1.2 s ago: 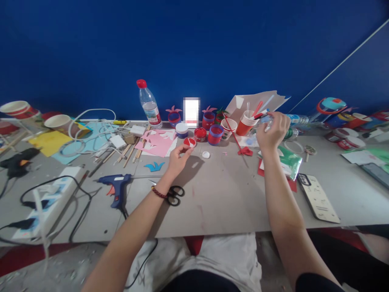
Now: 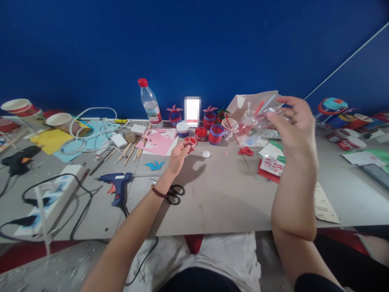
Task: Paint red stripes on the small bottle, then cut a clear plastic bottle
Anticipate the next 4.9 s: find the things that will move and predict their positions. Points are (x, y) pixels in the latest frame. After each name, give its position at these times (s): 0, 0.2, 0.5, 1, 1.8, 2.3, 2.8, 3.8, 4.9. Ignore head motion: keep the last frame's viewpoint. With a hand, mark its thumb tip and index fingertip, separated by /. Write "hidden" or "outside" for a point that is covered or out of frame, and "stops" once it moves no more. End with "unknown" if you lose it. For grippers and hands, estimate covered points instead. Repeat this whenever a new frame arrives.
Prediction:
clear unlabeled plastic bottle: (257, 125) (219, 146) (202, 152) (191, 151) (190, 150) (179, 140) (193, 143) (191, 155) (185, 160)
black-handled scissors: (170, 192) (170, 192) (170, 192) (170, 192) (170, 193) (206, 189) (224, 156) hidden (212, 170)
left hand: (190, 144)/(192, 145) (195, 151)/(200, 145) (200, 160)/(203, 148) (187, 146)/(193, 144) (186, 146)/(190, 142) (176, 141)/(179, 136) (188, 141)/(193, 142) (189, 152)/(188, 152) (182, 149)/(187, 152)
right hand: (269, 113)/(279, 100) (233, 127)/(235, 115) (204, 142)/(207, 132) unknown

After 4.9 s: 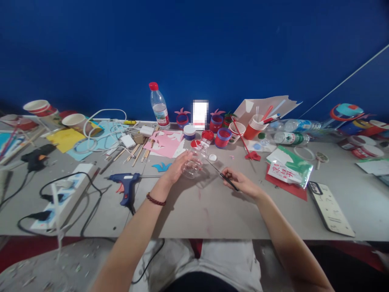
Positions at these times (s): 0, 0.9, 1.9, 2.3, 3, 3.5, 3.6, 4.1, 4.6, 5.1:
clear unlabeled plastic bottle: (195, 164) (198, 160) (206, 167) (208, 170) (207, 168) (203, 164) (202, 163) (203, 164) stops
black-handled scissors: (221, 174) (224, 168) (212, 169) (209, 168) (228, 155) (223, 144) (218, 145) (213, 145) stops
left hand: (193, 153)/(196, 156) (198, 163)/(193, 154) (212, 176)/(207, 178) (207, 171)/(203, 179) (213, 173)/(206, 170) (199, 169)/(199, 158) (197, 168)/(198, 157) (203, 171)/(198, 160) (204, 169)/(198, 159) (203, 167)/(198, 160)
right hand: (221, 182)/(224, 180) (227, 174)/(227, 170) (213, 181)/(221, 182) (210, 183)/(208, 179) (224, 162)/(221, 160) (229, 137)/(228, 133) (222, 137)/(222, 132) (209, 134)/(214, 135) (206, 133)/(211, 137) (205, 135)/(211, 139)

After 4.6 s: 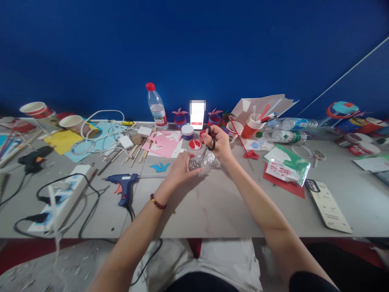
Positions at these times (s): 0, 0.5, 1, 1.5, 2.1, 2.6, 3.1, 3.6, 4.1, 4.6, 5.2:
right hand: (201, 133)/(207, 137) (200, 134)/(207, 139) (201, 135)/(207, 140) (203, 133)/(212, 143) (206, 132)/(212, 137) (207, 132)/(211, 136) (204, 135)/(209, 140) (205, 134)/(210, 143) (207, 133)/(210, 144) (209, 130)/(213, 143) (204, 135)/(209, 139)

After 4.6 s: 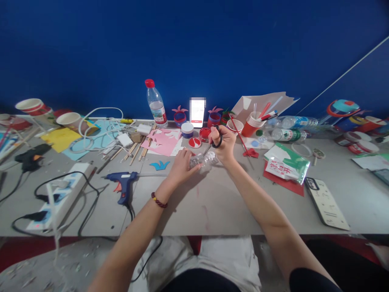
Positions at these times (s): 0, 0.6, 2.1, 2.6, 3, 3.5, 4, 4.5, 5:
right hand: (210, 127)/(214, 140) (205, 132)/(210, 136) (205, 131)/(211, 135) (204, 133)/(212, 138) (208, 132)/(214, 138) (206, 132)/(214, 140) (207, 132)/(213, 137) (210, 131)/(214, 135) (210, 129)/(215, 135)

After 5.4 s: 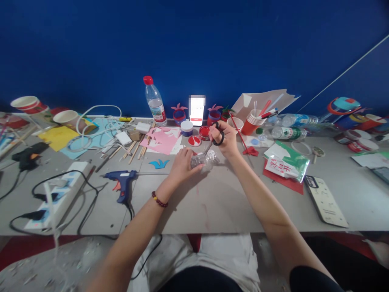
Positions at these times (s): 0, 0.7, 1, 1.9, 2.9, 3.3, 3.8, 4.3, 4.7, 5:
right hand: (208, 126)/(214, 133) (208, 130)/(215, 139) (209, 128)/(216, 138) (209, 127)/(215, 133) (204, 133)/(212, 142) (205, 132)/(212, 140) (211, 128)/(215, 135) (210, 128)/(214, 134) (208, 131)/(213, 137) (206, 131)/(213, 140)

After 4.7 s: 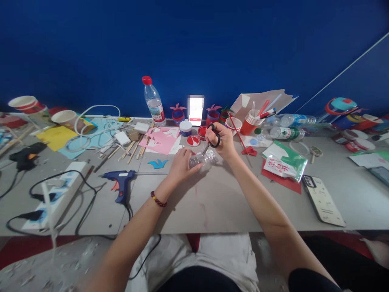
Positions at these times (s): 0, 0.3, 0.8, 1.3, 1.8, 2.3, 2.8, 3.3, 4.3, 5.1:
right hand: (205, 130)/(210, 137) (204, 130)/(211, 140) (207, 127)/(214, 137) (206, 127)/(211, 134) (209, 125)/(213, 134) (208, 127)/(211, 132) (208, 127)/(210, 132) (205, 132)/(208, 136) (204, 139)/(206, 140) (210, 133)/(214, 133)

